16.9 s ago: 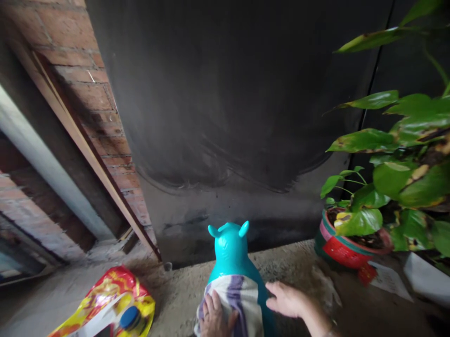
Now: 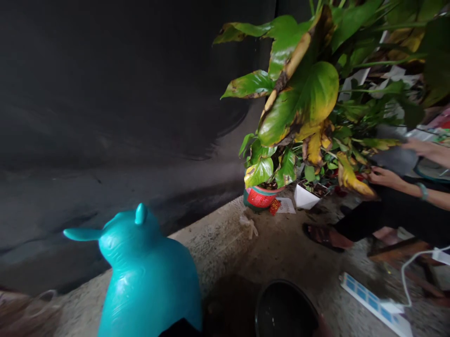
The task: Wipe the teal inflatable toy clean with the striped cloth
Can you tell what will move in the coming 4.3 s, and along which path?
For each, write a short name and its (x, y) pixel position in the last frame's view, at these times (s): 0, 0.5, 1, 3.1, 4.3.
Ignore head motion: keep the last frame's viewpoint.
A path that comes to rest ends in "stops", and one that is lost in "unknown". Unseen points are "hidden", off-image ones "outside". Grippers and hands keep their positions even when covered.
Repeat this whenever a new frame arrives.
purple and white striped cloth: hidden hidden (289, 298) outside outside

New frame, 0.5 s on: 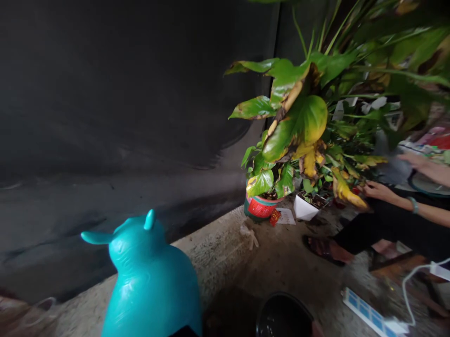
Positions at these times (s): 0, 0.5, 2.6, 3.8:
purple and white striped cloth: hidden (290, 303) outside outside

